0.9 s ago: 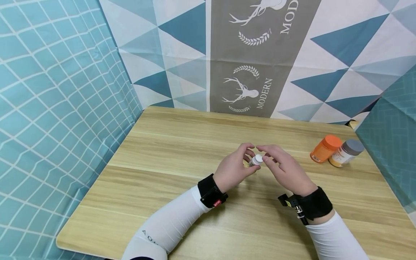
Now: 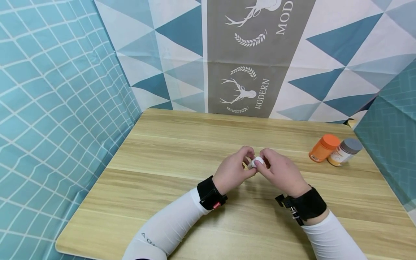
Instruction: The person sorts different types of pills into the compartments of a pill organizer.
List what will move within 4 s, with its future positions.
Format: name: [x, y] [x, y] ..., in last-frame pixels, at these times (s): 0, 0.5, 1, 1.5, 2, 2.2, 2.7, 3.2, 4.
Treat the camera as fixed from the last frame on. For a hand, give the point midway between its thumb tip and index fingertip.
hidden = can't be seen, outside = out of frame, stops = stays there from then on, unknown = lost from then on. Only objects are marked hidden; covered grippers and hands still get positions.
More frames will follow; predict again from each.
small white pill bottle: [256, 162] [257, 161] [297, 166] [358, 171] [353, 161] stops
left hand: [253, 164] [253, 160] [230, 164] [222, 166] [221, 167] [221, 167] [234, 168] [244, 168] unknown
right hand: [255, 164] [255, 161] [296, 165] [363, 171] [358, 160] [364, 162] [311, 175] [258, 156] unknown

